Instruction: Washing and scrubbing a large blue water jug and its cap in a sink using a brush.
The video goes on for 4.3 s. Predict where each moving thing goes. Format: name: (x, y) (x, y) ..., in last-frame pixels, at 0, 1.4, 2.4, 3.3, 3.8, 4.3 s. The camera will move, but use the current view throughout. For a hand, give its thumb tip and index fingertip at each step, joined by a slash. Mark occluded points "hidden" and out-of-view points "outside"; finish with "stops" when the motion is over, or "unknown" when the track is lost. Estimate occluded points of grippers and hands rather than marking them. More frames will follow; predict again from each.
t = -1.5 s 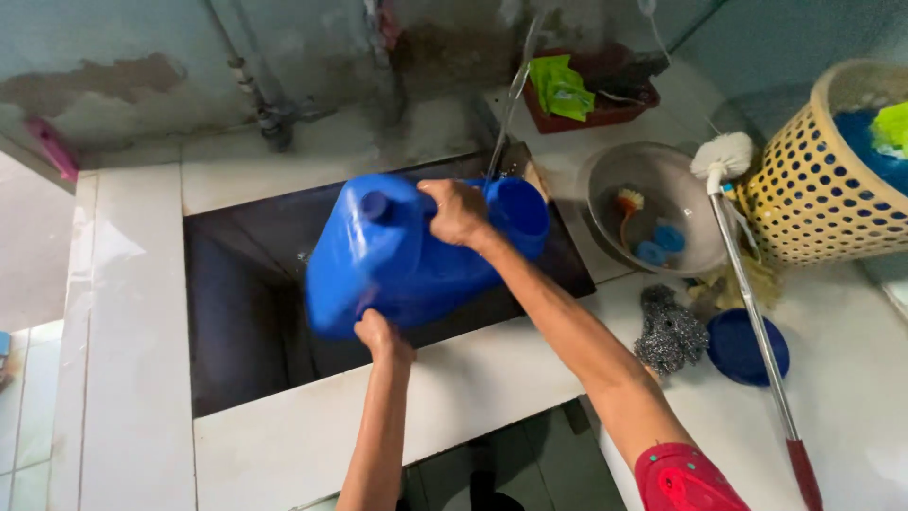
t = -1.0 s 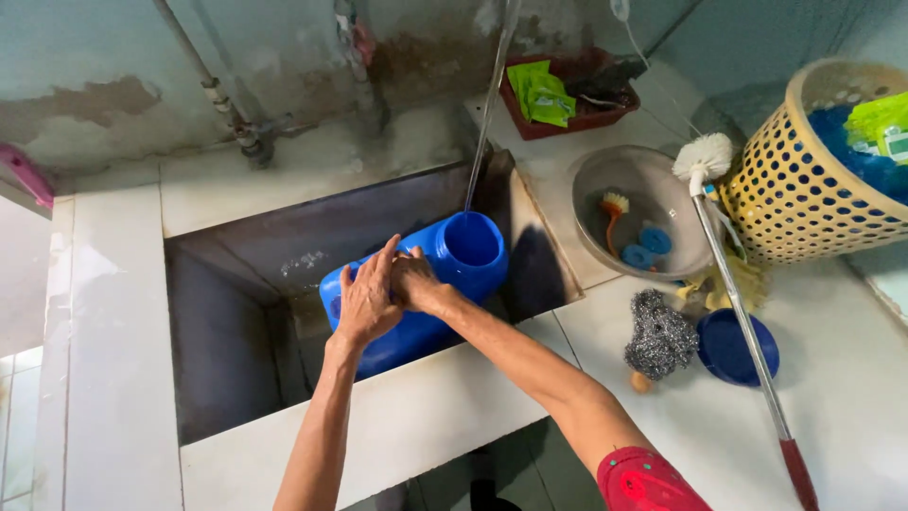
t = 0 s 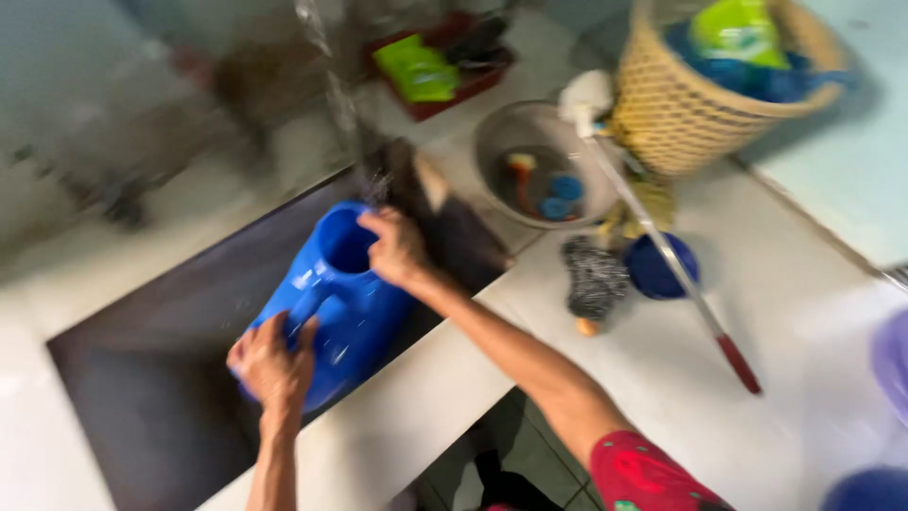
large blue rectangular water jug: (326, 312) (314, 297) (320, 291) (307, 290) (325, 304) (268, 320)
left hand: (313, 324)/(282, 315) (314, 297)/(281, 290) (315, 296)/(288, 286) (305, 290)/(266, 274) (316, 282)/(292, 275) (160, 411)/(176, 411)
right hand: (378, 240)/(362, 218) (343, 264)/(359, 268) (348, 258)/(366, 263) (348, 253)/(374, 260) (355, 256)/(370, 257) (275, 280)/(304, 282)

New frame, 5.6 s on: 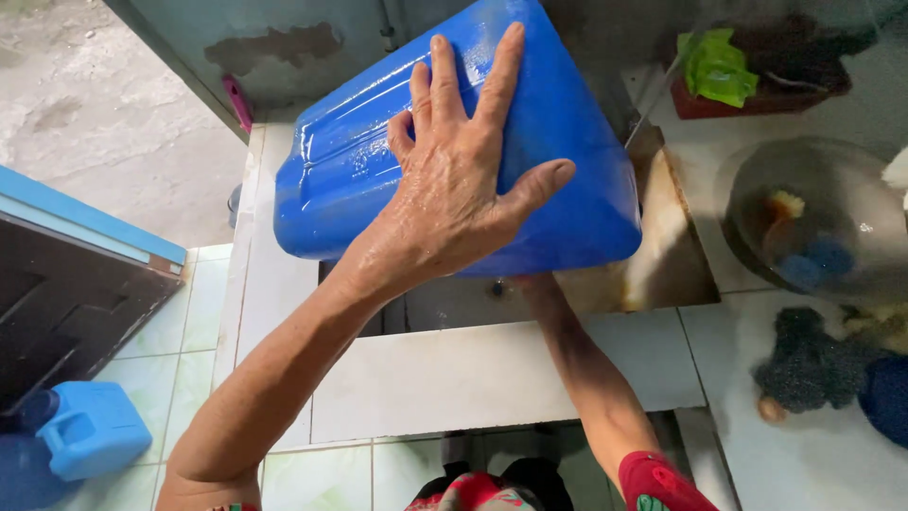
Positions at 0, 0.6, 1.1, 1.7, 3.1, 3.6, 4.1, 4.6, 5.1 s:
large blue rectangular water jug: (454, 156) (474, 174) (536, 206) (551, 233) (546, 222) (552, 223) (534, 242) (532, 251) (531, 252)
left hand: (566, 181)/(515, 45) (393, 136)/(358, 69) (387, 199)/(398, 184) (458, 197)/(454, 175) (563, 234)/(550, 221) (573, 228)/(561, 210) (563, 232)/(554, 215) (561, 243)/(553, 226) (559, 241)/(552, 224)
right hand: (529, 182)/(497, 143) (554, 196)/(537, 187) (702, 228)/(694, 229) (602, 205)/(610, 205) (627, 220)/(644, 174) (635, 200)/(646, 165) (620, 221)/(630, 190) (617, 239)/(624, 211) (617, 233)/(624, 206)

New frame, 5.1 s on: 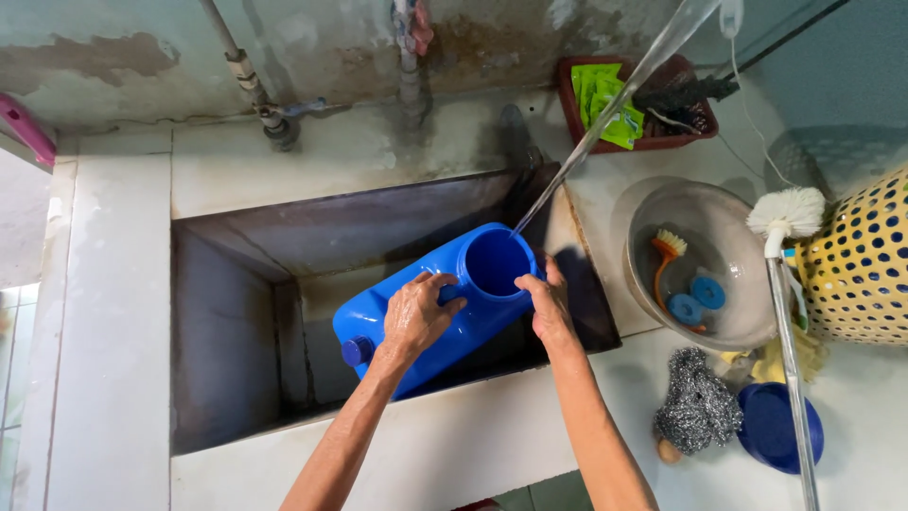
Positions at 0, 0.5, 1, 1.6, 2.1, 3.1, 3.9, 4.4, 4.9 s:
large blue rectangular water jug: (434, 309) (430, 311) (436, 308) (443, 315) (437, 305) (357, 302) (404, 299) (374, 314) (349, 259)
left hand: (463, 303)/(455, 282) (463, 304)/(455, 281) (470, 301)/(459, 278) (443, 293)/(444, 269) (337, 309)/(365, 323) (257, 288)/(260, 267) (313, 285)/(320, 261) (236, 313)/(250, 314) (128, 254)/(135, 227)
right hand: (521, 280)/(526, 248) (522, 278)/(525, 252) (489, 295)/(494, 272) (473, 279)/(482, 279) (468, 271)/(478, 276) (411, 272)/(417, 274) (439, 273)/(445, 281) (461, 284)/(466, 296) (505, 284)/(495, 274)

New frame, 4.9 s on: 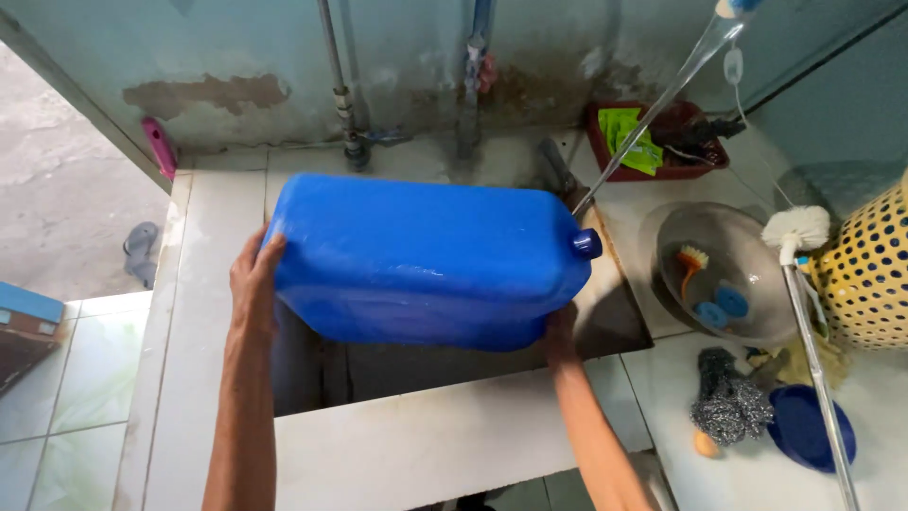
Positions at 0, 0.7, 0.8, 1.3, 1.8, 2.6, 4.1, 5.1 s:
large blue rectangular water jug: (428, 261) (446, 231) (470, 227) (556, 208) (525, 197) (358, 229) (408, 252) (423, 228)
left hand: (280, 237)/(273, 224) (629, 283)/(641, 193) (653, 292)/(677, 203) (719, 209)/(741, 137) (657, 201)/(671, 119) (147, 268)/(179, 231) (506, 309)/(513, 244) (554, 301)/(554, 219)
right hand: (554, 294)/(544, 287) (574, 354)/(570, 344) (564, 345)/(561, 334) (566, 320)/(563, 307) (519, 304)/(520, 289) (535, 290)/(530, 285) (448, 299)/(408, 282) (470, 308)/(437, 290)

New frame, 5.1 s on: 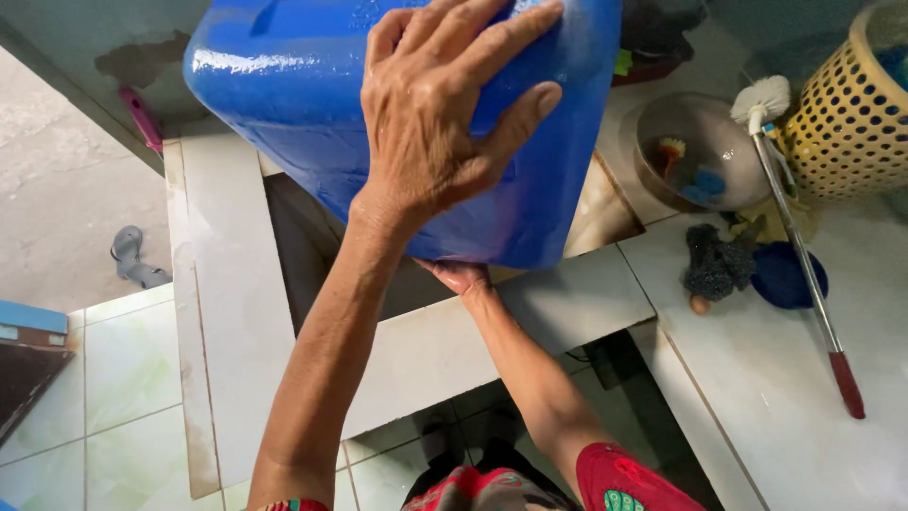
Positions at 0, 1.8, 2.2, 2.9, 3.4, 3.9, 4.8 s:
large blue rectangular water jug: (418, 121) (495, 193) (711, 261) outside outside outside outside
right hand: (468, 218)/(435, 208) (693, 155)/(748, 123) outside outside outside outside outside

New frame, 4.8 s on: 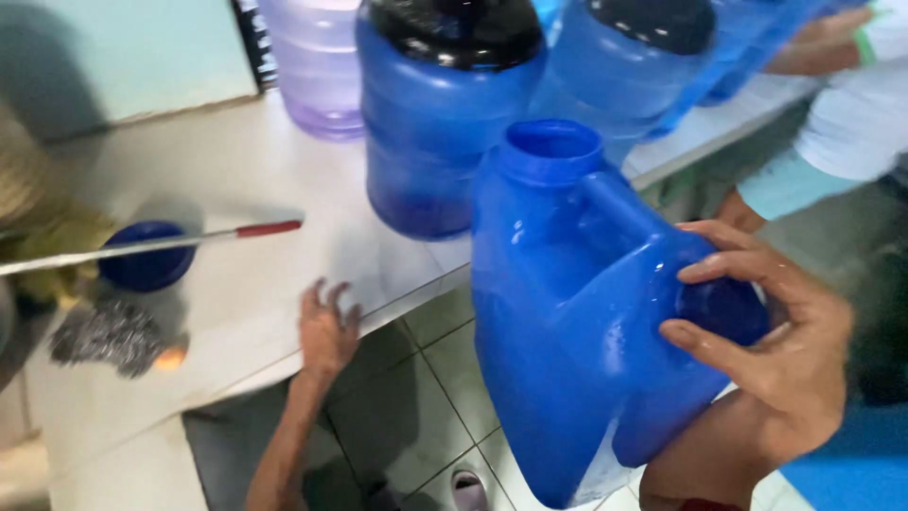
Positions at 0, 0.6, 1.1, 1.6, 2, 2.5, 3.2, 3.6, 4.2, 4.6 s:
large blue rectangular water jug: (596, 319) hidden hidden (428, 168) (352, 146) (387, 147) (352, 176) stops
large dark blue round cap: (146, 255) (146, 255) (146, 255) (146, 255) (168, 215) (15, 261) outside outside outside outside
long metal brush with white head and red grip: (92, 255) (80, 247) (77, 248) (84, 282) (105, 294) (105, 294) (105, 294) (105, 294) (67, 288) (111, 264)
left hand: (358, 310)/(344, 283) (255, 281)/(261, 262) (240, 299)/(248, 282) (233, 283)/(226, 265) (222, 269)/(218, 256) (165, 261)/(177, 255) outside/(27, 472) outside outside outside

